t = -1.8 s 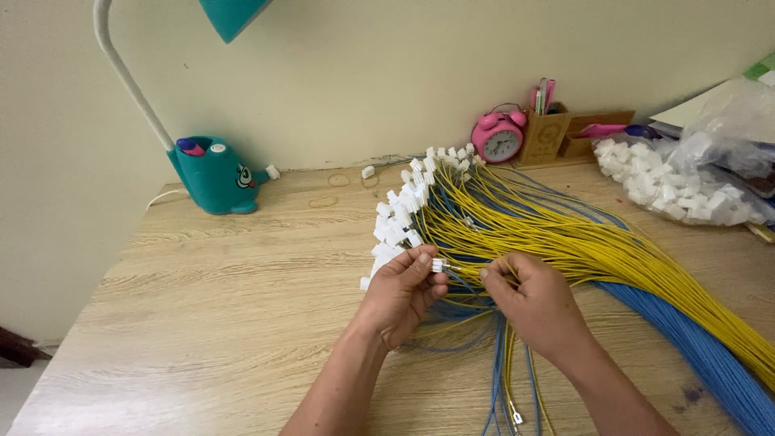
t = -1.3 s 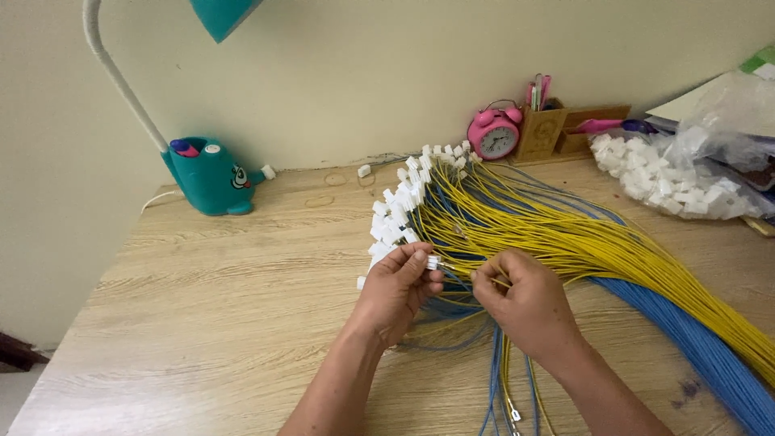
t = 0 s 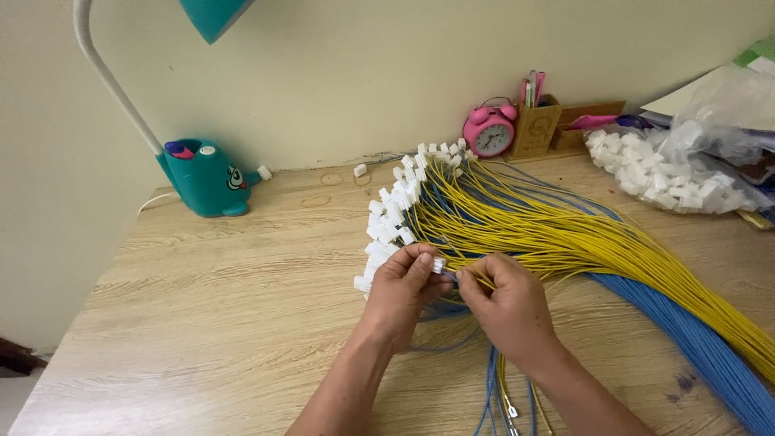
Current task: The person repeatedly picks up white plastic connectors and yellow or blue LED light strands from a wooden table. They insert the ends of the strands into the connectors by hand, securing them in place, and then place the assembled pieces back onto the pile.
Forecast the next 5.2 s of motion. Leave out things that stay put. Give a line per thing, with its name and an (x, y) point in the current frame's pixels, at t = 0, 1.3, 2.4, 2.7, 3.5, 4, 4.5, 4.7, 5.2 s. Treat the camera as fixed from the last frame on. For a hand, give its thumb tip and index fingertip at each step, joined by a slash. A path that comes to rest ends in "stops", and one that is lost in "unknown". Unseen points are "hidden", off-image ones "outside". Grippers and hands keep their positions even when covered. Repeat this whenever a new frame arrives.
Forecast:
white connector with blue wire: hidden outside (411, 252) (412, 257) (415, 259) (417, 262) (424, 265) (423, 266) (437, 267)
yellow wire with metal terminal: hidden (518, 197) (467, 246) (455, 259) (458, 256) (459, 267) stops
left hand: (430, 257)/(435, 254) (453, 355)/(450, 355) (401, 245)/(412, 244) (401, 250)/(419, 247) (403, 251)/(417, 247) (407, 252)/(422, 250) (416, 254)/(426, 254) (417, 253)/(427, 256) (427, 262)/(441, 252)
right hand: (462, 273)/(466, 286) (522, 229)/(520, 242) (486, 255)/(480, 253) (478, 263)/(474, 277) (478, 262)/(481, 276) (476, 269)/(491, 292) (475, 270)/(497, 292) (474, 271)/(493, 292) (476, 271)/(485, 283)

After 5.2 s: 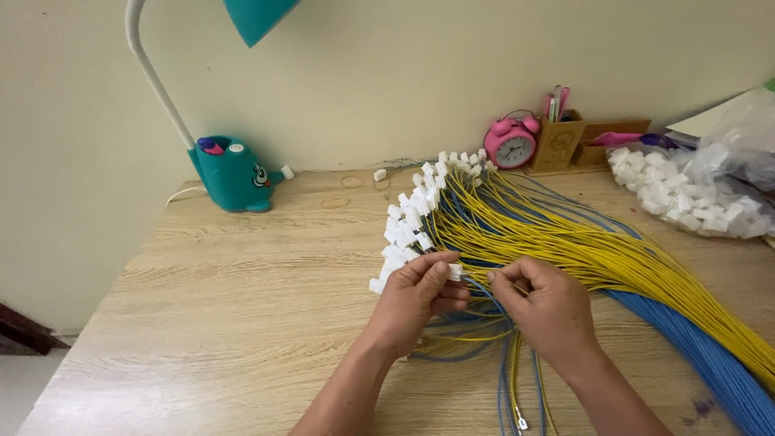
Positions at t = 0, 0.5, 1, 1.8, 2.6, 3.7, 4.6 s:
right hand: (493, 277)/(502, 290) (491, 281)/(507, 302) (488, 285)/(506, 304) (480, 285)/(496, 305) (478, 285)/(488, 302) stops

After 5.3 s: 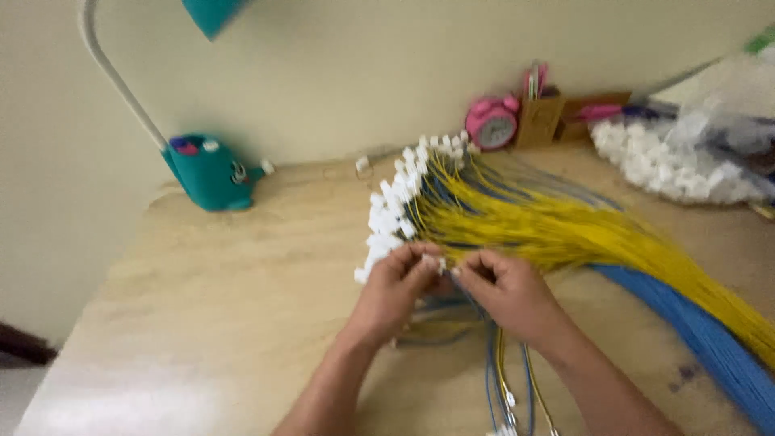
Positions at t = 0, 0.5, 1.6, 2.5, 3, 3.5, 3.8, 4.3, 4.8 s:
white connector with blue wire: (432, 263) (393, 248) hidden hidden hidden hidden hidden hidden hidden
white connector with blue wire: hidden outside outside (402, 259) (395, 252) (401, 254) (399, 247) (386, 243) (403, 247)
yellow wire with metal terminal: (501, 375) (501, 375) (501, 375) (501, 375) (490, 370) (495, 357) (510, 276) (446, 250) (434, 246)
left hand: (436, 262)/(442, 253) (398, 250)/(404, 241) (481, 399)/(490, 405) (432, 257)/(438, 264) (431, 258)/(433, 259) (432, 262)/(437, 261) (432, 262)/(419, 231) (404, 245)/(399, 225) (401, 241)/(416, 241)
right hand: (461, 268)/(460, 282) (463, 273)/(459, 268) (464, 273)/(465, 276) (506, 355)/(501, 347) (480, 366)/(489, 360) (492, 358)/(496, 353) (514, 256)/(508, 258) (453, 247)/(446, 247) (447, 244)/(441, 249)

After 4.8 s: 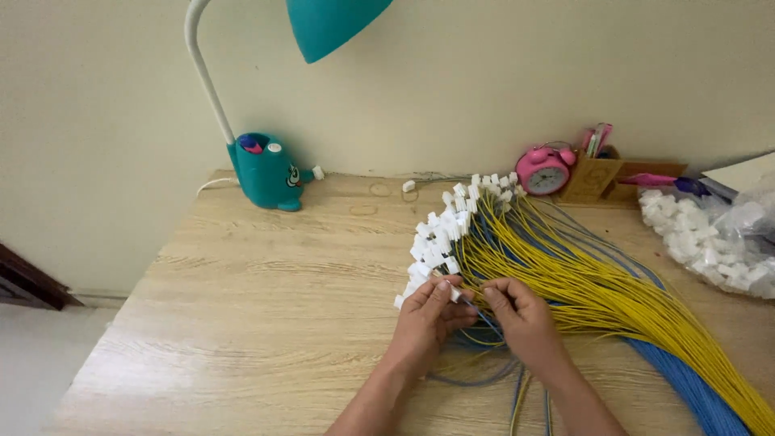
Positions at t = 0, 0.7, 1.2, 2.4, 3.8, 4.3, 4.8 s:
yellow wire with metal terminal: (475, 289) (482, 295) (482, 295) (482, 310) stops
left hand: (447, 282)/(459, 283) (440, 293)/(449, 281) (448, 295)/(455, 289) (457, 294)/(454, 291) (452, 301)/(458, 284) stops
right hand: (489, 292)/(480, 294) (488, 302)/(482, 305) (489, 300)/(484, 305) (486, 314)/(492, 325) stops

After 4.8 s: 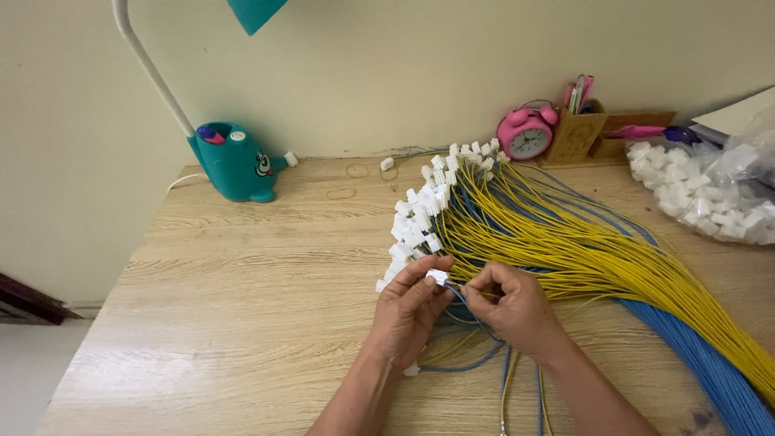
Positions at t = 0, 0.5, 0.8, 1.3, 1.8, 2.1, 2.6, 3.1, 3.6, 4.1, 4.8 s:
yellow wire with metal terminal: (460, 286) (461, 288) (461, 288) (465, 289) (464, 286) (465, 287) (464, 287) (481, 285) (467, 287) stops
right hand: (467, 292)/(473, 298) (467, 291)/(473, 299) (469, 293)/(475, 301) (470, 294)/(476, 301) (470, 288)/(472, 297) (471, 290)/(476, 300) (468, 293)/(474, 301) (487, 285)/(500, 295) (473, 290)/(484, 298) stops

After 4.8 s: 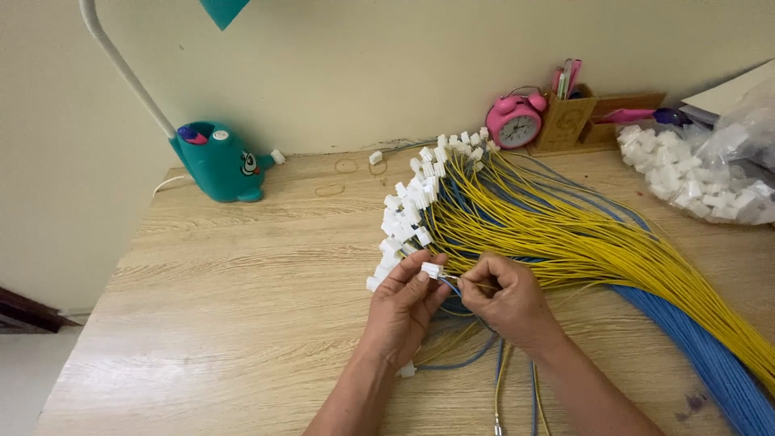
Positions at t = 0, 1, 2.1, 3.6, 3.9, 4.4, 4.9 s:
white connector with blue wire: (431, 270) (432, 268) (445, 280) stops
left hand: (428, 275)/(429, 256) (427, 272)/(428, 257) (438, 275)/(441, 267) (437, 274)/(441, 271) stops
right hand: (462, 283)/(471, 293) (466, 281)/(450, 266) (459, 280)/(454, 275) (458, 281)/(457, 280) (458, 281)/(458, 285) stops

